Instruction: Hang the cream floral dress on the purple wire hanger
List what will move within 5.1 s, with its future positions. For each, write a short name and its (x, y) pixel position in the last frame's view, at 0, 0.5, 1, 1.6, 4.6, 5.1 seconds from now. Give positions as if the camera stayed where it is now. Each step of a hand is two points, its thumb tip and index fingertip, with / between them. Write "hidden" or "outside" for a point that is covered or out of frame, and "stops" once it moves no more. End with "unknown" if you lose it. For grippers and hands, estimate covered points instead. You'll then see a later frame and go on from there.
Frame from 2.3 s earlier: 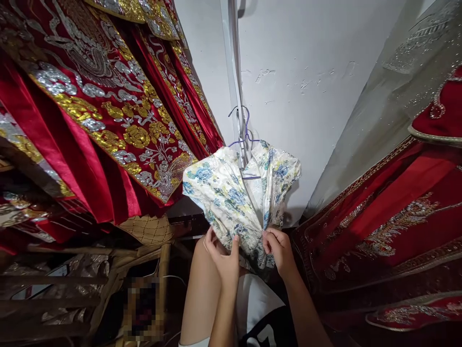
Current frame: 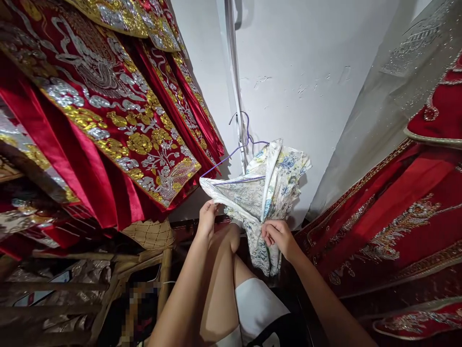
cream floral dress: (261, 200) (263, 208) (260, 247) (256, 219) hidden (233, 199)
left hand: (218, 202)/(217, 204) (227, 213)/(227, 212) (253, 223)/(257, 226) (247, 220)/(244, 224) unknown
right hand: (260, 227)/(263, 239) (274, 235)/(284, 246) (266, 205)/(257, 228) (260, 177)/(255, 167) (284, 251)/(265, 234) (265, 247)/(249, 245)

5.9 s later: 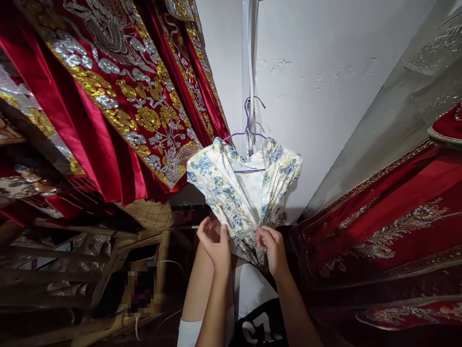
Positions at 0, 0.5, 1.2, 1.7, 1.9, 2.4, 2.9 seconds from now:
cream floral dress: (244, 196) (254, 191) (257, 188) (259, 187) (261, 196) (262, 229) (259, 216)
left hand: (223, 224)/(210, 216) (259, 234)/(263, 239) (236, 147)/(238, 152) (216, 193)/(216, 190) (224, 191)/(228, 193) (261, 203)/(260, 209) (247, 240)/(247, 234)
right hand: (257, 227)/(258, 242) (265, 182)/(264, 191) (255, 167)/(257, 178) (260, 215)/(261, 226) (261, 225)/(263, 238) (264, 197)/(254, 209) (255, 184)/(261, 185)

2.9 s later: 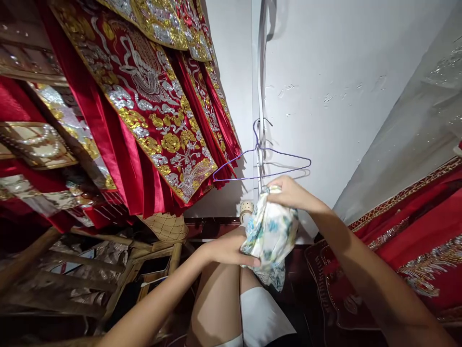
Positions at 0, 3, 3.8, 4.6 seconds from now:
cream floral dress: (270, 234) (265, 206) (249, 202) (262, 202)
purple wire hanger: (261, 163) (279, 156) (260, 165) (260, 165)
right hand: (266, 200)/(272, 202) (296, 190)/(306, 170) (269, 239)/(269, 244) (264, 238)/(268, 254)

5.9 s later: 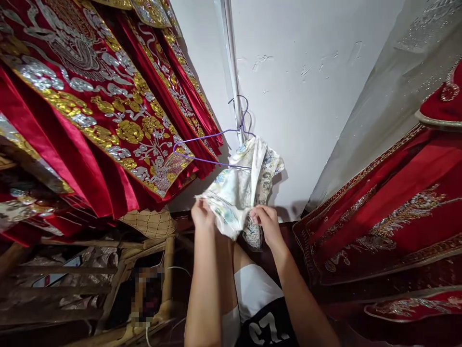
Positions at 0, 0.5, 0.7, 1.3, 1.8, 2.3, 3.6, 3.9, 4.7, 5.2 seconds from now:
cream floral dress: (242, 193) (266, 241) (252, 248) (237, 206) (243, 198) (238, 199) (255, 190) (259, 180) (262, 254) (228, 188)
purple wire hanger: (232, 147) (232, 147) (232, 147) (232, 147) (242, 151) (240, 151) (241, 138) (244, 123) hidden hidden
right hand: (255, 210)/(254, 219) (270, 199)/(260, 215) (248, 211)/(241, 213) (259, 164)/(252, 157) (267, 166)/(269, 171) (257, 172)/(267, 178) unknown

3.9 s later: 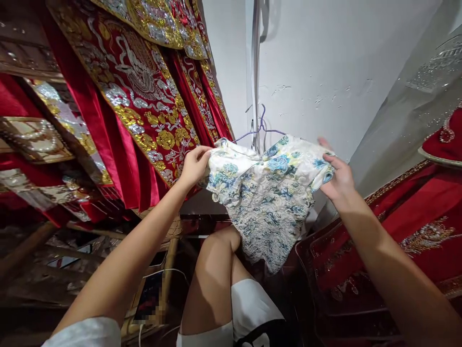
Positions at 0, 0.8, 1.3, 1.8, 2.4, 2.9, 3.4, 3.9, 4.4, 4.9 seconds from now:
cream floral dress: (269, 193) (270, 257) (238, 196) (247, 208) (241, 207) (262, 203) (260, 208) (240, 193) (259, 221) (250, 247)
purple wire hanger: (260, 141) hidden hidden (250, 163) stops
right hand: (321, 157)/(317, 148) (291, 244)/(264, 195) (284, 245)/(271, 234) (257, 236)/(259, 245) (264, 238)/(265, 253) (258, 214)/(257, 222) (254, 174)/(251, 181) (255, 207)/(258, 217) (260, 234)/(261, 248) (245, 234)/(243, 227)

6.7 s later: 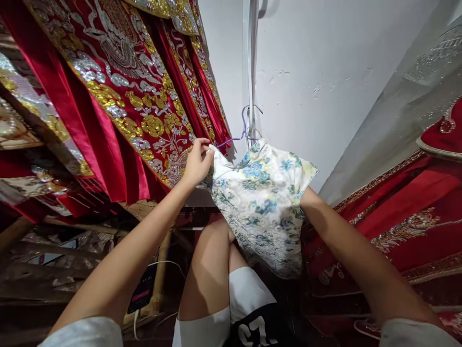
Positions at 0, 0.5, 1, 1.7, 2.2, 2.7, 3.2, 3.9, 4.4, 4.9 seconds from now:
cream floral dress: (263, 200) (259, 189) (244, 199) (241, 194) (247, 199) (242, 193) (249, 188) (259, 192) (247, 180) (248, 224)
purple wire hanger: (244, 143) (236, 134) (207, 148) (260, 148) (252, 154) stops
left hand: (212, 154)/(211, 146) (215, 147)/(213, 152) (209, 146)/(211, 150) (210, 172)/(224, 170) (232, 213)/(228, 204) (237, 222)/(234, 215) (247, 235)/(246, 224) (250, 175)/(251, 168) (192, 158)/(198, 165) (217, 215)/(219, 221)

